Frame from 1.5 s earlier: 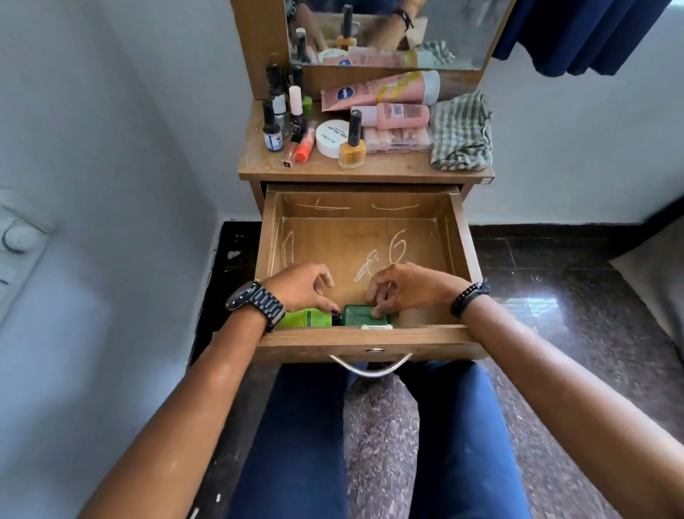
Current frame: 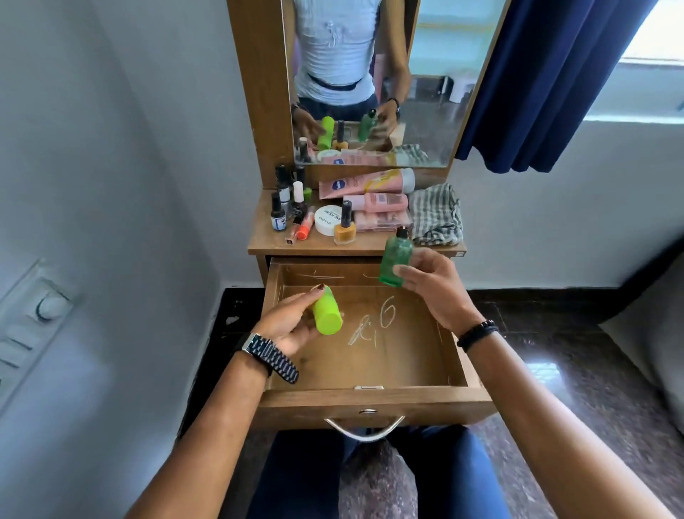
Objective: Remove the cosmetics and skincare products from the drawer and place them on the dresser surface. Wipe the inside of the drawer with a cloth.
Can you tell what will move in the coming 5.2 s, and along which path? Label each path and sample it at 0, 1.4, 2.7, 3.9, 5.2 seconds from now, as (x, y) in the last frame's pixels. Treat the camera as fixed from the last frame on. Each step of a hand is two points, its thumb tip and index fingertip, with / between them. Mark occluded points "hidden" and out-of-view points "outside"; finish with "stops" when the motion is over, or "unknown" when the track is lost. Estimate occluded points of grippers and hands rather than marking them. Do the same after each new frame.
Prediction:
lime green cylindrical bottle: (326, 311) (326, 286) (264, 216) stops
clear green bottle with black cap: (395, 258) (385, 220) stops
green and white checked cloth: (436, 214) (436, 214) (436, 214) (469, 251) (305, 304)
left hand: (325, 290)/(329, 296) (310, 281)/(326, 280) (295, 252)/(267, 231) (351, 314)/(353, 304) (262, 336)/(261, 345)
right hand: (396, 269)/(396, 258) (319, 304)/(319, 279) (356, 307)/(351, 290) (466, 263)/(469, 255) (298, 294)/(294, 286)

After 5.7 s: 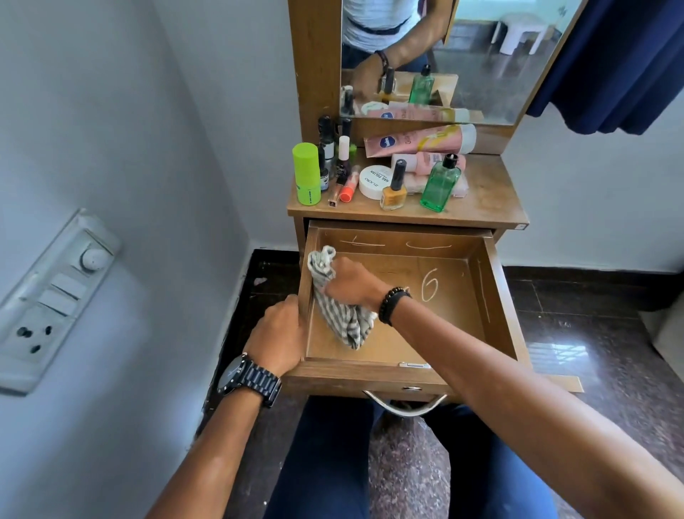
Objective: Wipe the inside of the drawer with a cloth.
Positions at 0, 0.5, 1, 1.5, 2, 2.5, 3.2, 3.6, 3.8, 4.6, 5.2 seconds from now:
green and white checked cloth: (340, 303) (332, 267) (338, 338) (336, 274) (343, 320) (342, 340) (341, 339) (333, 265) (331, 272) (335, 276) (344, 336)
left hand: (301, 307)/(303, 314) (297, 307)/(305, 313) (292, 307)/(299, 300) (289, 304)/(297, 287) (287, 307)/(301, 297) (292, 305)/(301, 302) (291, 306)/(298, 313) (290, 306)/(301, 302) (290, 306)/(302, 301) (292, 305)/(303, 302) (289, 306)/(296, 318)
right hand: (327, 288)/(326, 291) (321, 249)/(324, 248) (316, 332)/(326, 314) (318, 266)/(322, 261) (321, 315)/(318, 308) (315, 353)/(322, 319) (315, 340)/(324, 324) (321, 255)/(325, 250) (331, 263)/(331, 248) (323, 272)/(320, 265) (340, 329)/(329, 322)

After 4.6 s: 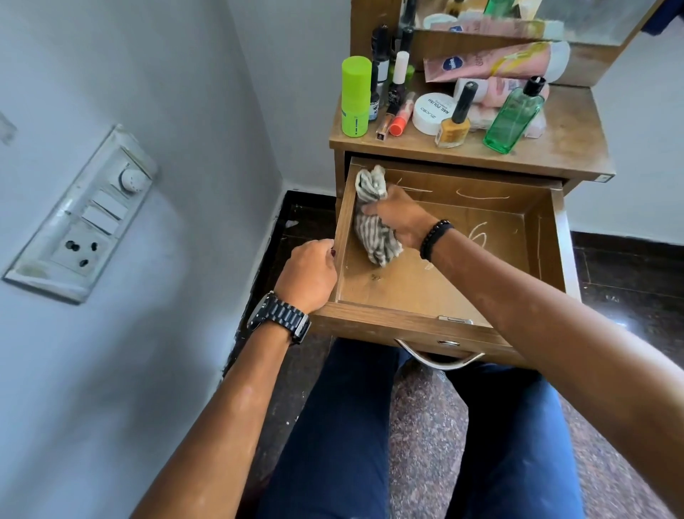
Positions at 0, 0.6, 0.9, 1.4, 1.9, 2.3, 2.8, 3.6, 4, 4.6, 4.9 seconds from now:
green and white checked cloth: (374, 219) (379, 282) (363, 290) (362, 271) (359, 263) (367, 288) (366, 286) (375, 269) (369, 218) (369, 183) (363, 210)
left hand: (327, 245)/(338, 244) (324, 246)/(330, 259) (324, 247)/(329, 268) (326, 246)/(331, 251) (325, 245)/(331, 249) (324, 246)/(329, 261) (326, 246)/(331, 253) (323, 253)/(335, 252) (328, 251)/(333, 245) stops
right hand: (361, 215)/(358, 207) (374, 275)/(363, 267) (374, 282)/(349, 273) (367, 268)/(356, 256) (373, 255)/(360, 244) (375, 293)/(366, 287) (370, 292)/(368, 291) (357, 257)/(361, 255) (364, 199)/(374, 205) (371, 176)/(383, 181) (381, 200)/(375, 190)

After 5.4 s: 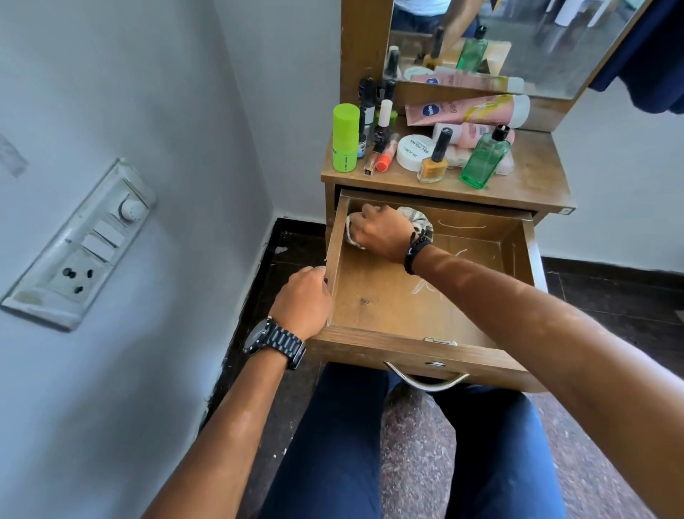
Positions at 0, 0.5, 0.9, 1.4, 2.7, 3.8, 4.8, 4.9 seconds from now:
green and white checked cloth: (413, 223) (459, 223) (353, 209) (449, 230) (521, 243) (548, 234) (489, 242) (502, 250)
right hand: (381, 238)/(380, 240) (474, 217)/(471, 211) (367, 209)/(367, 197) (464, 223)/(463, 221) (466, 233)/(464, 236) (477, 226)/(476, 226) (497, 221)/(499, 227) (505, 233)/(503, 235)

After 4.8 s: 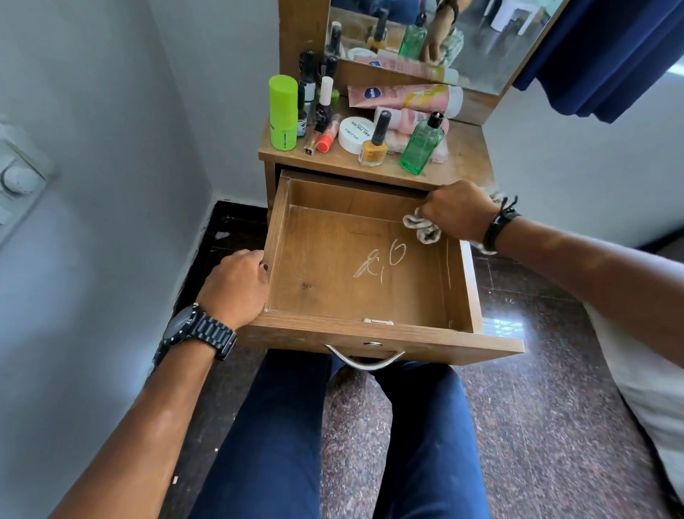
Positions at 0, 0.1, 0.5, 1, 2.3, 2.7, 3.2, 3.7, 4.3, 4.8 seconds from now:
green and white checked cloth: (425, 227) (436, 234) (454, 250) (456, 282) (435, 257) (481, 264) (480, 222) (481, 229) (459, 300) (431, 315)
left hand: (262, 259)/(261, 254) (262, 259)/(262, 252) (264, 259)/(260, 246) (263, 258)/(261, 248) (359, 285)/(352, 288) (361, 287)/(354, 286) (359, 285)/(351, 288) (358, 289)/(348, 296) (358, 292)/(341, 303) (309, 272)/(317, 260)
right hand: (432, 207)/(434, 213) (439, 218)/(438, 221) (460, 237)/(437, 237) (451, 280)/(448, 274) (437, 250)/(439, 244) (445, 310)/(439, 309) (426, 246)/(417, 234) (426, 264)/(421, 253) (428, 294)/(422, 286) (396, 303)/(393, 299)

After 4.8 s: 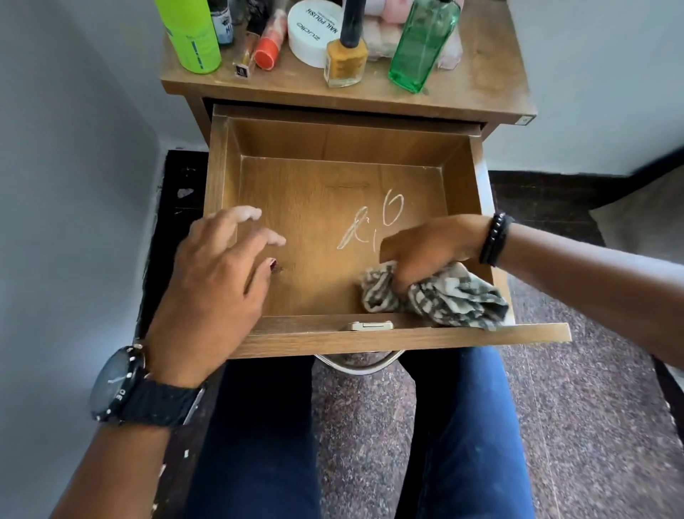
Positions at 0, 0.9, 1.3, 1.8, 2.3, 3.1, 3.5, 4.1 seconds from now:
green and white checked cloth: (440, 294) (420, 294) (402, 291) (278, 299) (258, 292) (276, 188) (286, 274) (265, 201)
left hand: (269, 265)/(278, 244) (230, 256)/(275, 231) (217, 253)/(264, 223) (199, 256)/(237, 211) (194, 253)/(228, 207) (190, 252)/(216, 202) (191, 247)/(216, 203) (203, 246)/(231, 215)
right hand: (394, 284)/(390, 275) (370, 292)/(368, 287) (353, 301)/(345, 286) (261, 305)/(234, 299) (263, 305)/(239, 298) (247, 165)/(267, 160) (246, 252)/(256, 239) (256, 159)/(261, 145)

